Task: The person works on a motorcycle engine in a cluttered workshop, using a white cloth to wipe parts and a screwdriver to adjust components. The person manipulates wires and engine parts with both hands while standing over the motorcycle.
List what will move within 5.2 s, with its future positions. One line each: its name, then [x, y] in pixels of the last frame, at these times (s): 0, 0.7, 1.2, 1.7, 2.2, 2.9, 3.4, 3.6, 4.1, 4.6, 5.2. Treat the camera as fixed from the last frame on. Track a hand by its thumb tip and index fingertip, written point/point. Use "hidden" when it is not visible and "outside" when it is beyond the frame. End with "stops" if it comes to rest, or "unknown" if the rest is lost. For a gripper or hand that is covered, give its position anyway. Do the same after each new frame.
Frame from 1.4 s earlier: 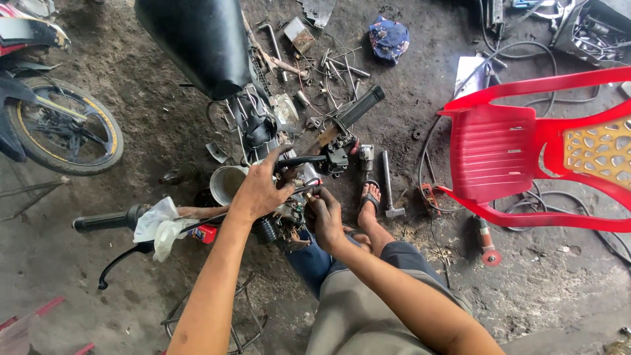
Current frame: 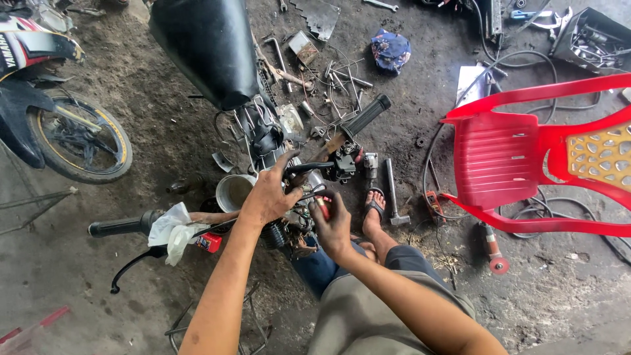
orange-handled screwdriver: [322, 207] [317, 206] [315, 194] [312, 207] [335, 225] [343, 242] [355, 237] [364, 233] [366, 239] [369, 242] [365, 246]
dirty gray rag: hidden hidden hidden [282, 160] [290, 217] [199, 269] [306, 240] [322, 244] [338, 246] stops
left hand: [300, 190]/[294, 151] [298, 191]/[293, 153] [296, 191]/[291, 152] [291, 163]/[286, 147] [272, 199]/[270, 181] [207, 265]/[212, 256] [319, 241]/[318, 235] [308, 236]/[312, 229] [348, 261]/[344, 242] [348, 257]/[345, 246] [351, 253]/[347, 245]
right hand: [314, 204]/[319, 196] [314, 208]/[315, 192] [310, 198]/[311, 183] [298, 211]/[297, 207] [324, 232]/[319, 226] [329, 250]/[333, 244] [339, 256]/[335, 238] [349, 247]/[357, 247] [356, 250]/[356, 241] stops

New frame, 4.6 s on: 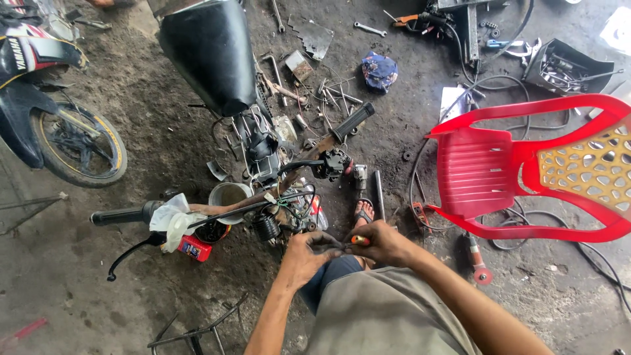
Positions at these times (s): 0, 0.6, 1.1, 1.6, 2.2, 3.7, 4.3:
orange-handled screwdriver: [360, 241] [355, 245] [410, 177] [307, 186] [258, 173] [271, 149] hidden
dirty gray rag: [330, 245] [334, 244] [327, 264] [285, 255] [277, 280] [270, 182] [291, 270]
left hand: [340, 254]/[336, 244] [343, 249]/[339, 243] [341, 274]/[339, 260] [290, 248]/[292, 247] [274, 279]/[276, 274] [279, 172]/[273, 175] [294, 262]/[292, 263]
right hand: [352, 253]/[350, 243] [350, 251]/[349, 244] [395, 184]/[398, 181] [296, 192]/[287, 177] [259, 176]/[258, 170] [267, 161]/[256, 155] [270, 146]/[270, 149]

